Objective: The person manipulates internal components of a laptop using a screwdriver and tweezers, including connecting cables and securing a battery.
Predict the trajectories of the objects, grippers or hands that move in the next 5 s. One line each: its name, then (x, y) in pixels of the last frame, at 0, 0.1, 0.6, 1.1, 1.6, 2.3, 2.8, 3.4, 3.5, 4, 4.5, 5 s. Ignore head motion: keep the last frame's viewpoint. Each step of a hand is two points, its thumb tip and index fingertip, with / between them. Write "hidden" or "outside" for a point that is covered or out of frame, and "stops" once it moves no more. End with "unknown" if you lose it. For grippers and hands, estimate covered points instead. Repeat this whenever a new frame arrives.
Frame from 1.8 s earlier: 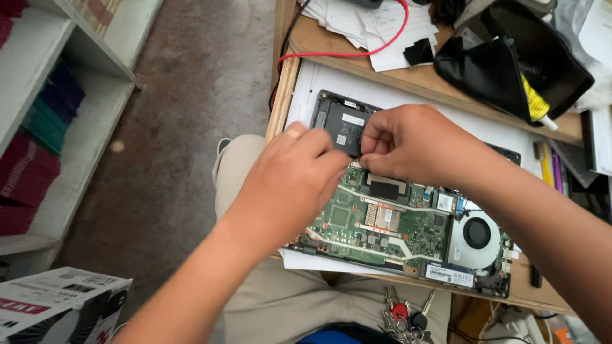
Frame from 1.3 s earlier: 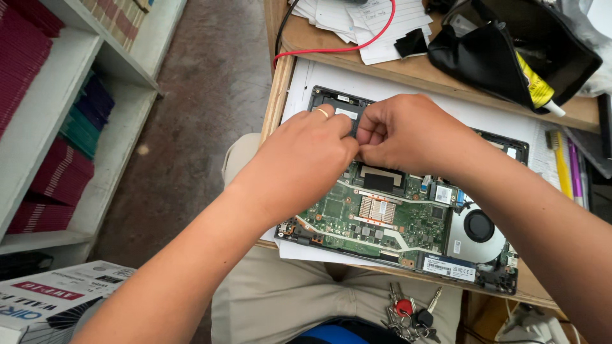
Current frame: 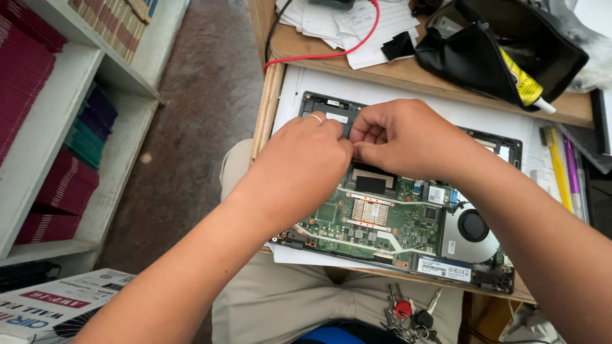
small white battery cable connector: hidden hidden (345, 159) (334, 152) (333, 153) (329, 152) (337, 154) (351, 153) (351, 154) (350, 154) (350, 153) (357, 153)
left hand: (326, 157)/(332, 163) (325, 158)/(331, 164) (339, 156)/(329, 159) (251, 141)/(260, 130) (254, 139)/(265, 128) (259, 140)/(264, 130) (265, 139)/(271, 129) (315, 159)/(339, 146) (315, 160)/(336, 150) (326, 169)/(340, 151) (328, 163)/(337, 158) (328, 169)/(338, 161)
right hand: (356, 151)/(357, 152) (357, 150)/(357, 153) (361, 149)/(356, 145) (347, 164)/(343, 154) (342, 162)/(338, 152) (333, 155)/(337, 153) (355, 155)/(351, 152) (386, 163)/(358, 149) (389, 166)/(359, 149) (391, 174)/(359, 153) (390, 172)/(360, 152) (398, 171)/(372, 156)

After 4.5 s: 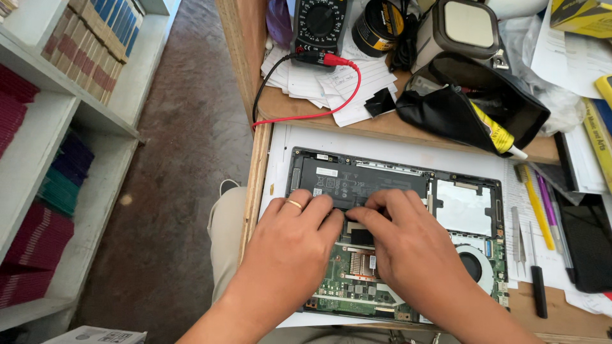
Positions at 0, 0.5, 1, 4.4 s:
left hand: (324, 230)/(332, 223) (325, 235)/(334, 226) (299, 241)/(335, 213) outside
right hand: (384, 230)/(354, 212) (393, 231)/(366, 217) (402, 231)/(379, 207) outside

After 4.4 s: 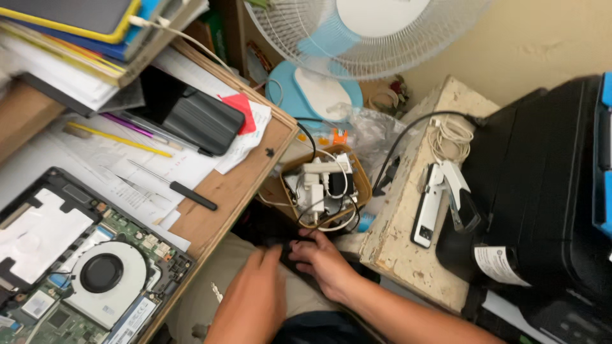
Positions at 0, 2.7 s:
left hand: (278, 278)/(281, 250) outside
right hand: (296, 250)/(298, 235) outside

